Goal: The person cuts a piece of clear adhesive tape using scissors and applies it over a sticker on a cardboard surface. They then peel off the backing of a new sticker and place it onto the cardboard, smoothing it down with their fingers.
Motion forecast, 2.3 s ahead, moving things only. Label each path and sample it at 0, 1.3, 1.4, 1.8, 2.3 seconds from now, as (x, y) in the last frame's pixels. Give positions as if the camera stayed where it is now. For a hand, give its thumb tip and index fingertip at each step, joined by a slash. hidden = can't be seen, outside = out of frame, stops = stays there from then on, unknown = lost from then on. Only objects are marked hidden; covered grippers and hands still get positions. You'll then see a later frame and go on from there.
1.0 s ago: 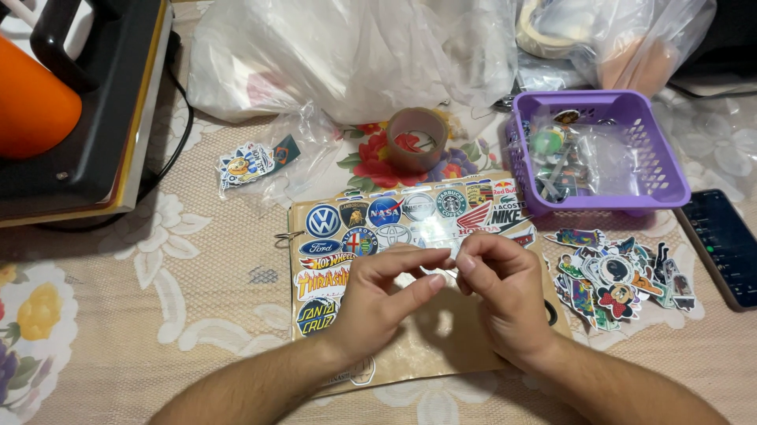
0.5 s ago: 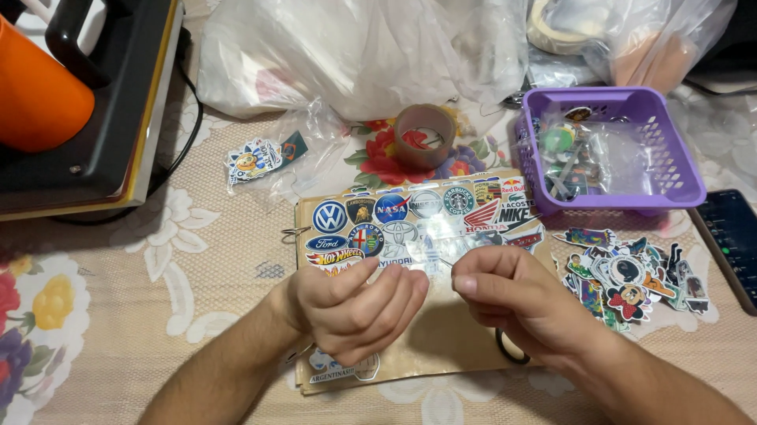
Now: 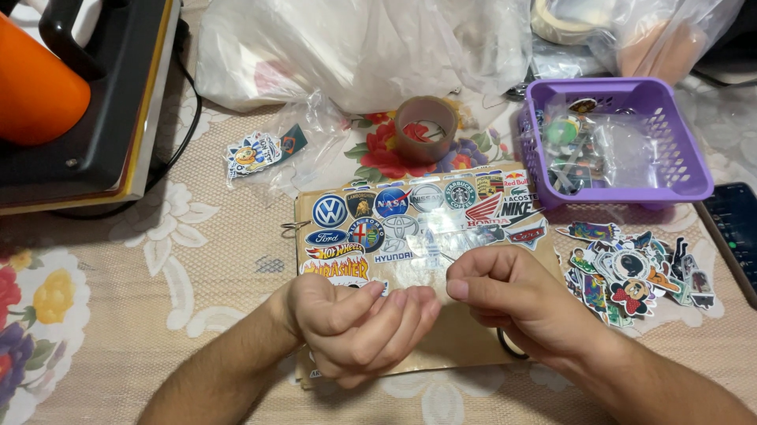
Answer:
left hand: (427, 296)/(440, 308) (434, 285)/(423, 227) (435, 284)/(423, 226) (435, 288)/(428, 236) (436, 290)/(431, 256)
right hand: (450, 288)/(456, 299) (447, 293)/(456, 286) (445, 291)/(455, 285) (462, 293)/(452, 286) (468, 305)/(463, 297)

